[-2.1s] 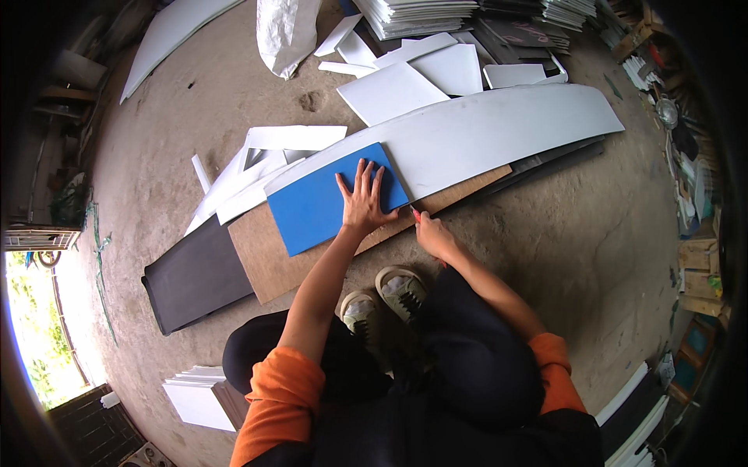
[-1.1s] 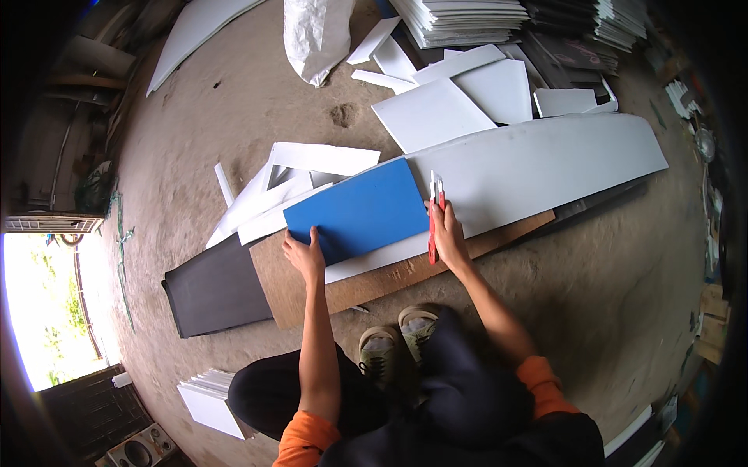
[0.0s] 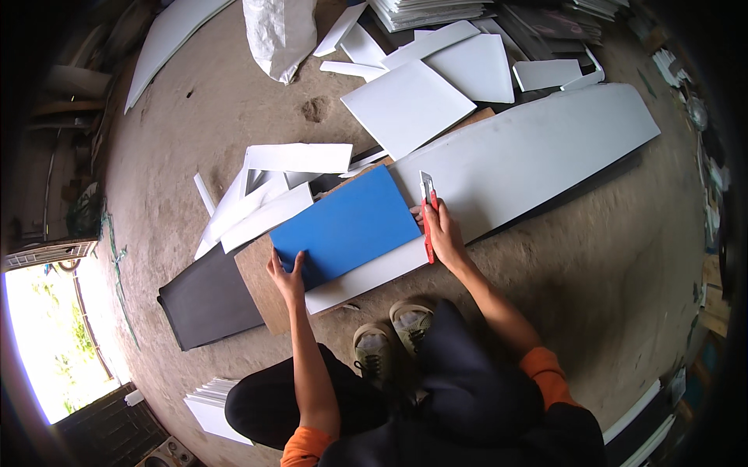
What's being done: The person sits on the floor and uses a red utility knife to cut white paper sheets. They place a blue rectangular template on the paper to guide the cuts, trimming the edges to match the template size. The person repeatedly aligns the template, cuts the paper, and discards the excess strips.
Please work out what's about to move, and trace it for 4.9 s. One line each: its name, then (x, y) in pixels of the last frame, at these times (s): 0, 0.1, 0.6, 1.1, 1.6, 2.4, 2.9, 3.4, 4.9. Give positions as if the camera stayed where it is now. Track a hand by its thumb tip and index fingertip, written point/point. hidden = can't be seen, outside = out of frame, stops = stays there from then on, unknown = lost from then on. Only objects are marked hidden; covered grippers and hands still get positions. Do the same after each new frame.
red utility knife: (429, 217) (430, 216) (434, 217) (430, 178) (401, 178) (435, 244) (401, 177) (404, 186) (438, 187)
blue rectangular template: (346, 226) (345, 227) (347, 225) (342, 229) (342, 229) (342, 229) (342, 229) (342, 229) (243, 244)
long white sheet: (505, 168) (505, 167) (505, 165) (505, 165) (505, 165) (505, 165) (505, 165) (505, 165) (480, 173)
left hand: (301, 253)/(273, 248) (300, 253)/(272, 247) (301, 252)/(273, 244) (357, 200)/(335, 178) (378, 168)/(371, 171) (378, 165)/(370, 170) (377, 165)/(371, 170) (378, 166)/(370, 169) (308, 213)/(311, 194)
right hand: (428, 205)/(423, 204) (429, 206)/(423, 205) (433, 207)/(424, 205) (428, 183)/(436, 181) (404, 187)/(411, 174) (439, 251)/(446, 245) (405, 185)/(413, 183) (409, 197)/(415, 192) (435, 201)/(436, 176)

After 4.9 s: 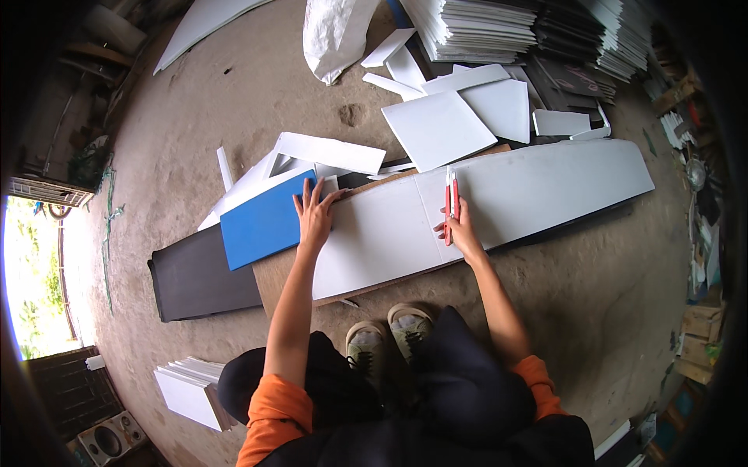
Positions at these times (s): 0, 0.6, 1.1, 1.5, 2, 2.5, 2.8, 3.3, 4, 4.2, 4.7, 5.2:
red utility knife: (451, 205) (474, 199) (514, 172) (473, 200) (462, 218) (462, 222) (464, 225) (459, 217) (466, 237) (463, 231) (456, 232) (453, 226)
blue rectangular template: (269, 218) (256, 240) stops
long white sheet: (491, 198) (498, 202) (529, 186) (512, 176) (502, 207) (500, 204) (499, 209) (504, 206) (502, 208) (504, 207) (504, 204) (499, 203)
left hand: (328, 208)/(335, 191) (424, 200)/(399, 188) (427, 172)/(400, 134) (428, 182)/(409, 161) (432, 200)/(421, 183) (433, 203)/(423, 185) (434, 206)/(425, 186) (435, 206)/(429, 190) (437, 207)/(430, 190) (441, 213)/(433, 195) (447, 204)/(442, 189) (449, 206)/(441, 193)
right hand: (447, 217)/(451, 196) (477, 215)/(477, 205) (510, 200)/(513, 184) (474, 224)/(483, 218) (464, 242)/(475, 236) (465, 250)/(478, 240) (472, 249)/(477, 246) (466, 236)/(469, 233) (471, 255)/(479, 256) (471, 248)/(474, 249) (461, 250)/(465, 245) (454, 235)/(465, 235)

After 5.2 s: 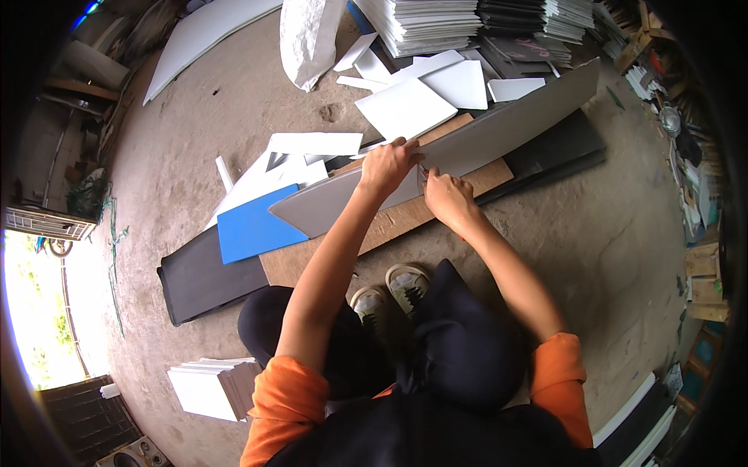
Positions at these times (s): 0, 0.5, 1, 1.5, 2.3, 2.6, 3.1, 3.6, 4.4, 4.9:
red utility knife: (427, 175) (428, 183) (424, 183) (426, 192) (426, 207) (434, 214) (438, 208) (356, 195) (293, 269) (345, 198)
long white sheet: (462, 148) (465, 153) (462, 152) (463, 157) (465, 150) (491, 121) (501, 114) stops
left hand: (420, 158)/(411, 150) (426, 165)/(418, 157) (422, 167)/(412, 157) (425, 170)/(416, 162) (423, 166)/(414, 156) (411, 149)/(397, 137) (354, 187)/(349, 161) (339, 172)/(342, 166) (252, 172)/(265, 166) (274, 168)/(278, 160)
right hand: (429, 182)/(439, 182) (433, 194)/(437, 190) (429, 194)/(434, 192) (430, 203)/(434, 199) (426, 212)/(434, 211) (430, 222)/(437, 217) (434, 206)/(437, 209) (360, 185)/(370, 196) (313, 217)/(307, 199) (357, 186)/(346, 166)

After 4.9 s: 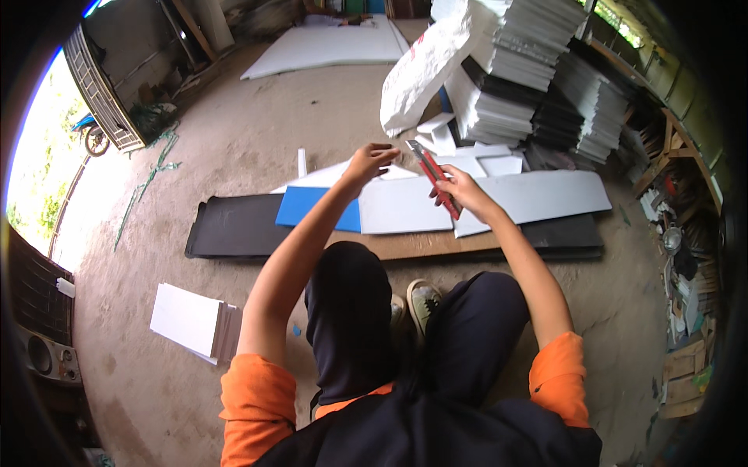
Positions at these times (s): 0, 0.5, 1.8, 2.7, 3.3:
red utility knife: (436, 179) (452, 210) (455, 216) hidden hidden
blue rectangular template: (317, 209) (317, 209) (313, 184) (398, 210) (387, 194)
white rectangular sheet piece: (404, 205) (402, 208) (402, 205) (399, 211) (384, 170)
left hand: (393, 150)/(389, 151) (359, 233)/(341, 230) (289, 188)/(279, 193) (345, 210)/(325, 209) (337, 193)/(328, 187)
right hand: (438, 183)/(432, 172) (453, 226)/(461, 213) (411, 222)/(414, 202) (441, 208)/(449, 195) (429, 183)/(443, 169)

